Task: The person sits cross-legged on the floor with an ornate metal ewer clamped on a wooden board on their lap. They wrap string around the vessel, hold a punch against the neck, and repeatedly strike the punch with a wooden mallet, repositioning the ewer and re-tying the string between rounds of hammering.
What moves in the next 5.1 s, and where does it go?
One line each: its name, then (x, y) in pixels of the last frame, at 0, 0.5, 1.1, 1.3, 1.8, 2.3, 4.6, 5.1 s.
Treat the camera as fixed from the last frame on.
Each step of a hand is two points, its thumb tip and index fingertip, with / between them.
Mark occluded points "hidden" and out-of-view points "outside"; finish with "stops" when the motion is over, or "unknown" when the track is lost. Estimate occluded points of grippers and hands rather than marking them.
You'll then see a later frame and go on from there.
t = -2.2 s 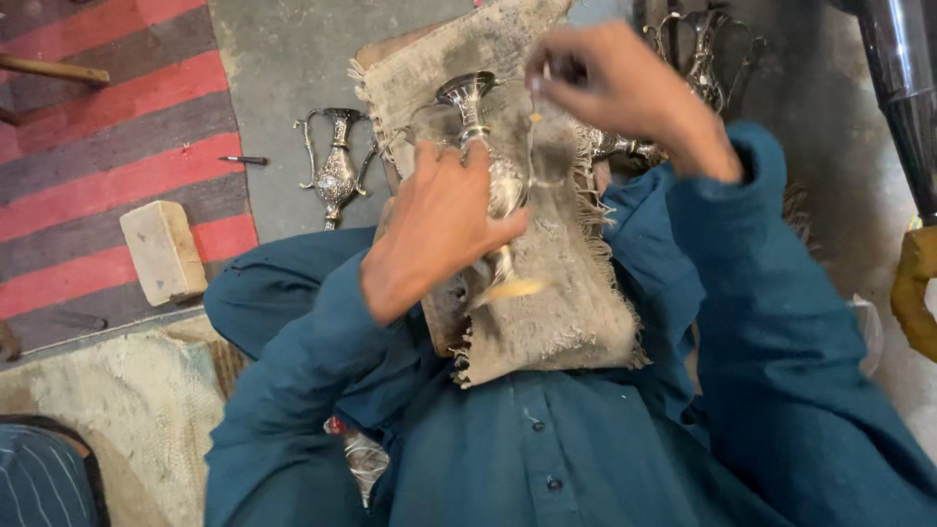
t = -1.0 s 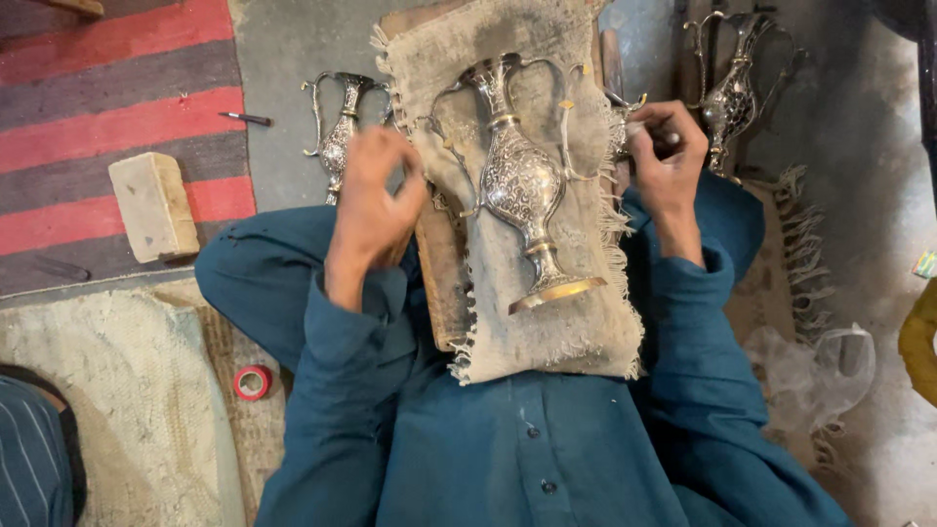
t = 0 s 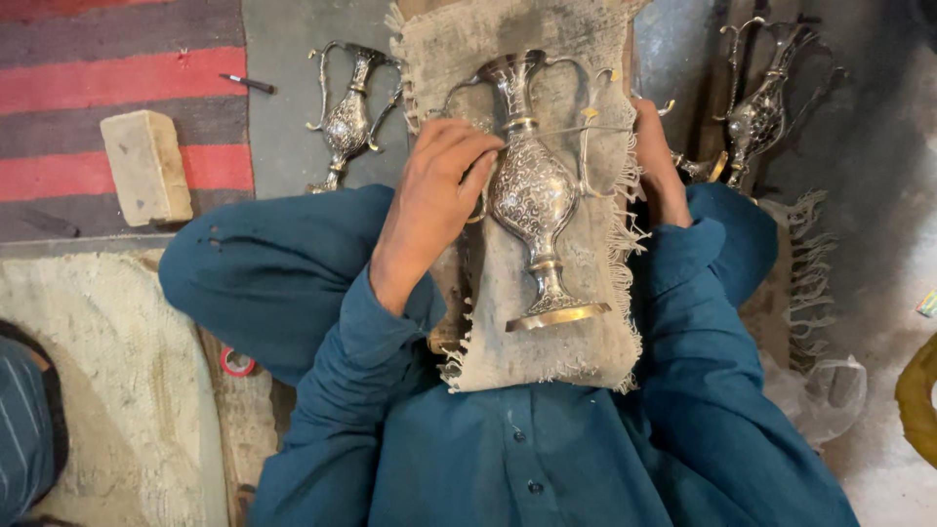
wooden mallet stick: hidden hidden hidden hidden (380, 242) (355, 142) hidden outside
metal punch with red tape: hidden hidden hidden hidden (655, 91) (527, 43) stops
thin string: (549, 132) (542, 132) (542, 134) (503, 140) stops
left hand: (491, 161)/(494, 142) (492, 153)/(493, 138) (492, 158)/(494, 138) (475, 158)/(477, 124) (395, 282)/(392, 256) (382, 212)/(366, 168) unknown
right hand: (589, 119)/(611, 79) (591, 116)/(591, 80) (626, 164)/(614, 144) (608, 162)/(614, 132) (674, 60)/(673, 46) (514, 66)/(522, 29) (514, 64)/(525, 21) (515, 61)/(525, 19)

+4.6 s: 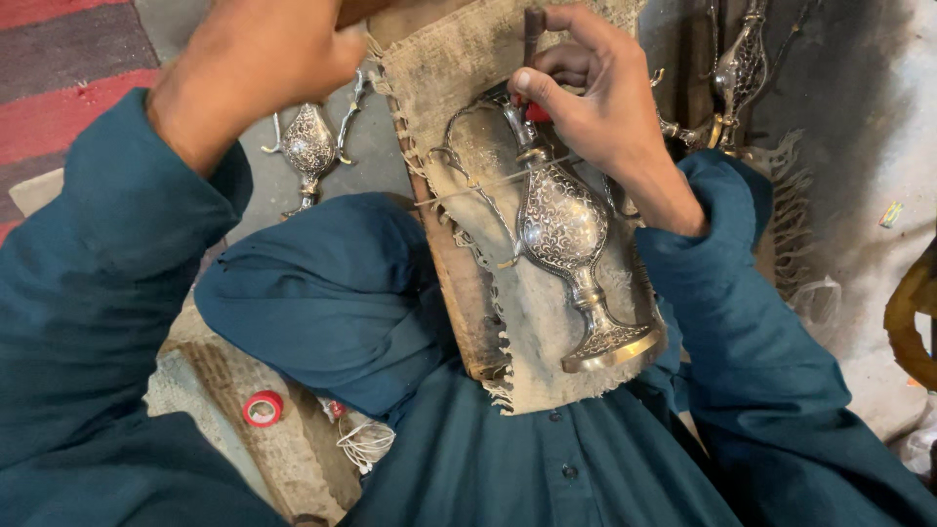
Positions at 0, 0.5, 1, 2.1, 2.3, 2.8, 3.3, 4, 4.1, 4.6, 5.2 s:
wooden mallet stick: hidden (403, 7) outside outside outside (390, 44) (376, 33) (382, 21) (391, 24) (396, 14) (384, 20)
metal punch with red tape: (531, 59) (529, 58) (529, 55) (530, 54) (551, 35) (523, 66) (523, 64) (521, 67) (522, 67) (521, 67) (527, 59)
right hand: (519, 82)/(525, 32) (520, 80)/(525, 30) (521, 81)/(524, 30) (518, 77)/(524, 29) (532, 60)/(542, 15) (516, 92)/(519, 43) (519, 90)/(524, 33) (518, 92)/(523, 34) (517, 92)/(519, 36) (519, 89)/(521, 36) (521, 81)/(519, 36)

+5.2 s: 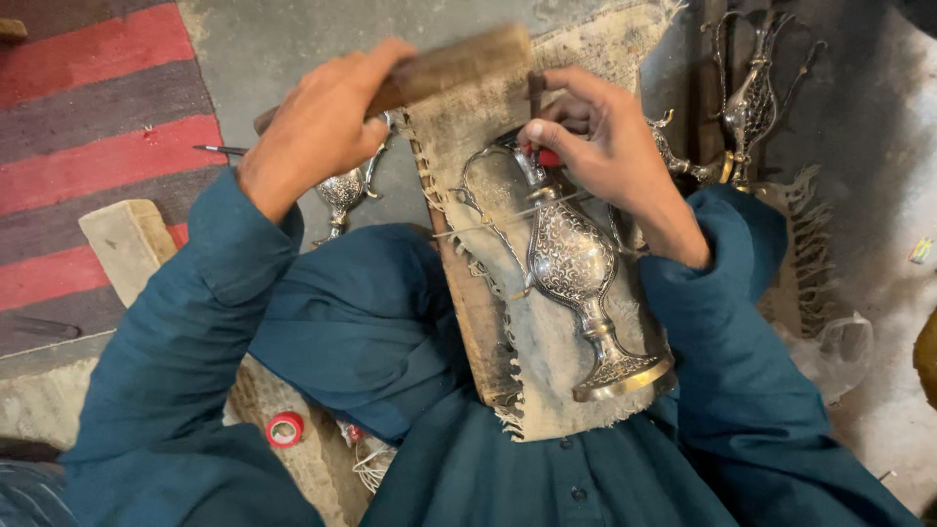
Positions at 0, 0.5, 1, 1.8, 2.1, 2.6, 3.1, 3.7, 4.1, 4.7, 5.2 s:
wooden mallet stick: (410, 82) (409, 67) (374, 117) (391, 219) (390, 209) (385, 197) (400, 197) (388, 184) (383, 180) (378, 190) (390, 169)
metal punch with red tape: (536, 111) (535, 112) (602, 63) (479, 116) (480, 113) (483, 112) (485, 115) (478, 111) (477, 112) (495, 103) (488, 116)
left hand: (379, 117)/(406, 40) (386, 104)/(418, 20) (364, 195)/(354, 131) (425, 274)/(387, 240) (416, 256)/(368, 210) (390, 243)/(356, 196) (391, 233)/(358, 191) (388, 220)/(346, 179) (381, 219)/(342, 183) (397, 233)/(357, 185) (390, 217)/(352, 160)
right hand: (531, 130)/(529, 92) (530, 132)/(534, 90) (592, 80)/(591, 34) (495, 132)/(483, 106) (500, 126)/(495, 109) (504, 123)/(498, 101) (497, 123)/(499, 113) (497, 121)/(498, 103) (501, 122)/(493, 99) (510, 118)/(500, 93) (505, 124)/(478, 101)

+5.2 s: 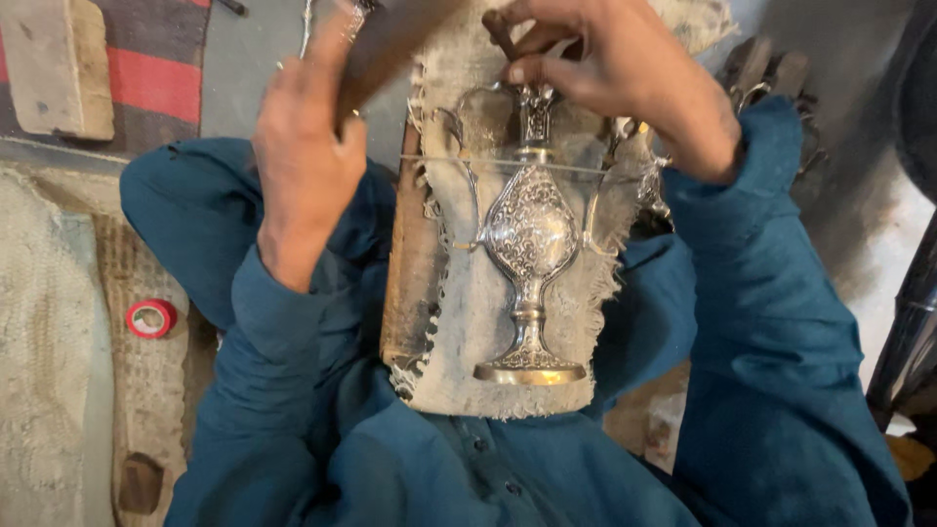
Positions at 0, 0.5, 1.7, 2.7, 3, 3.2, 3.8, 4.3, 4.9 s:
wooden mallet stick: (378, 56) (331, 39) (391, 56) (358, 43) (374, 35) (371, 39) (371, 31) (404, 36) (412, 65)
metal punch with red tape: (507, 47) (515, 38) (517, 39) (538, 38) (538, 40) (542, 39) (544, 44) (545, 43) (533, 52)
left hand: (358, 115)/(337, 17) (358, 102)/(320, 1) (350, 97)/(345, 0) (379, 106)/(349, 8) (360, 94)/outside (360, 86)/outside (360, 71)/outside (353, 78)/outside (348, 113)/(375, 12)
right hand: (520, 65)/(502, 24) (525, 62)/(521, 14) (528, 61)/(519, 19) (548, 65)/(554, 17) (546, 66)/(553, 46) (549, 62)/(557, 42) (554, 64)/(557, 27) (556, 68)/(558, 25) (551, 74)/(556, 52)

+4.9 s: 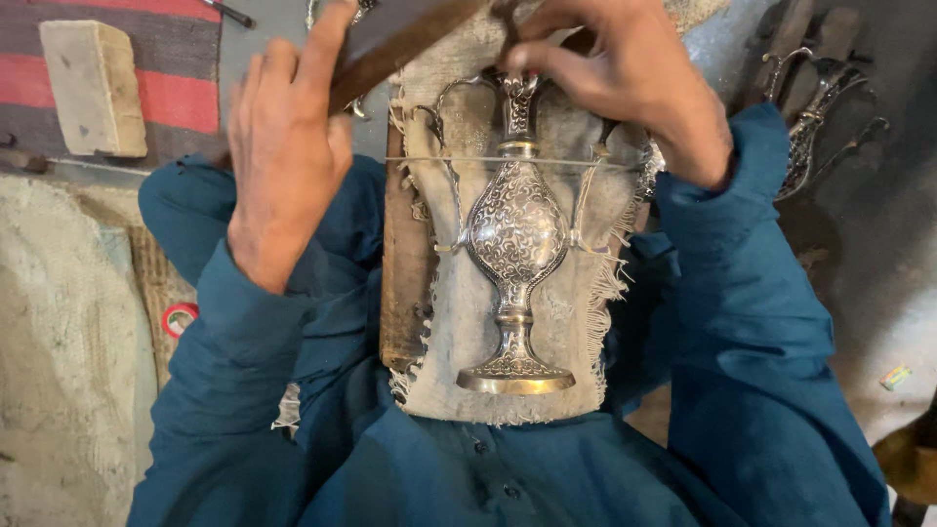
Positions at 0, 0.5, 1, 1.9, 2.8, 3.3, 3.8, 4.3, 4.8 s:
ornate two-handled metal ewer: (517, 227) (517, 227) (517, 227) (517, 227) (517, 227) (517, 227) (517, 227) (516, 231) (532, 244)
wooden mallet stick: (381, 62) (378, 54) (387, 32) (410, 45) (401, 23) (354, 16) (352, 248) (326, 353) (326, 353)
metal punch with red tape: (511, 35) (537, 37) (537, 44) (538, 43) (537, 36) (537, 36) (698, 161) hidden hidden
thin string: (512, 160) (512, 160) (512, 160) (512, 160) (512, 160) (512, 160) (512, 160) (490, 159) (496, 117)
left hand: (324, 116)/(330, 10) (351, 117)/(341, 9) (329, 100)/outside (328, 91)/(349, 2) (327, 73)/outside (311, 62)/outside (342, 299)/(337, 230) (430, 170)/(441, 130) (426, 92)/(428, 81)
right hand: (533, 57)/(536, 32) (539, 58)/(549, 33) (547, 65)/(553, 32) (551, 56)/(559, 42) (545, 58)/(551, 23) (544, 58)/(546, 10) (727, 124)/(725, 124) (505, 190)/(557, 190) (487, 189)/(546, 169)

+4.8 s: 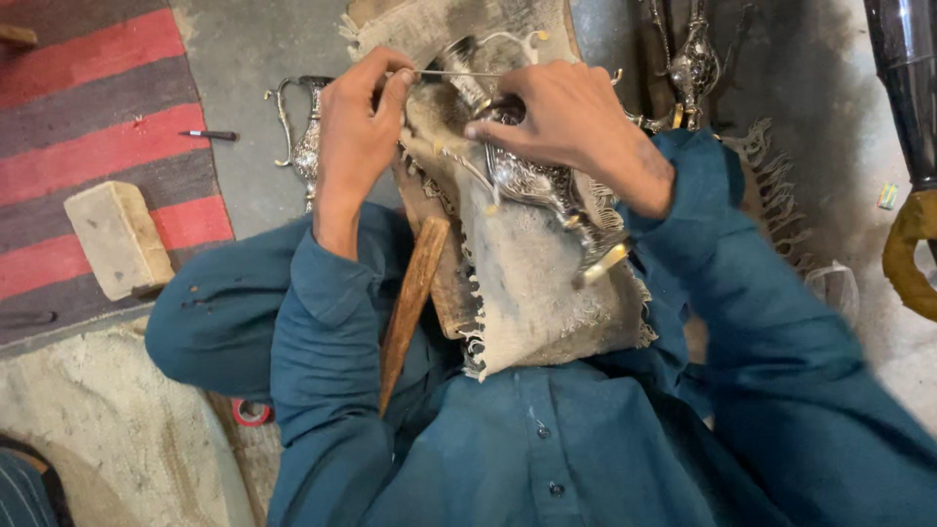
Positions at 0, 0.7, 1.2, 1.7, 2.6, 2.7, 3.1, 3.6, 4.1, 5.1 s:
ornate two-handled metal ewer: hidden hidden hidden hidden (360, 192) (429, 232) (500, 153) stops
metal punch with red tape: hidden hidden hidden hidden hidden (567, 67) (594, 50) (602, 96) (616, 75) (648, 27)
thin string: (461, 73) (489, 76) (489, 76) (489, 76) (476, 85) (484, 99) (469, 96) (497, 85) (495, 93) (487, 79)
left hand: (404, 77)/(403, 70) (397, 45)/(396, 18) (244, 140)/(248, 119) (344, 172)/(306, 97) (398, 234)/(347, 110) (463, 275)/(428, 155) (558, 174)/(482, 107) (426, 113)/(426, 81) (452, 59)/(445, 41) (401, 61)/(396, 26)

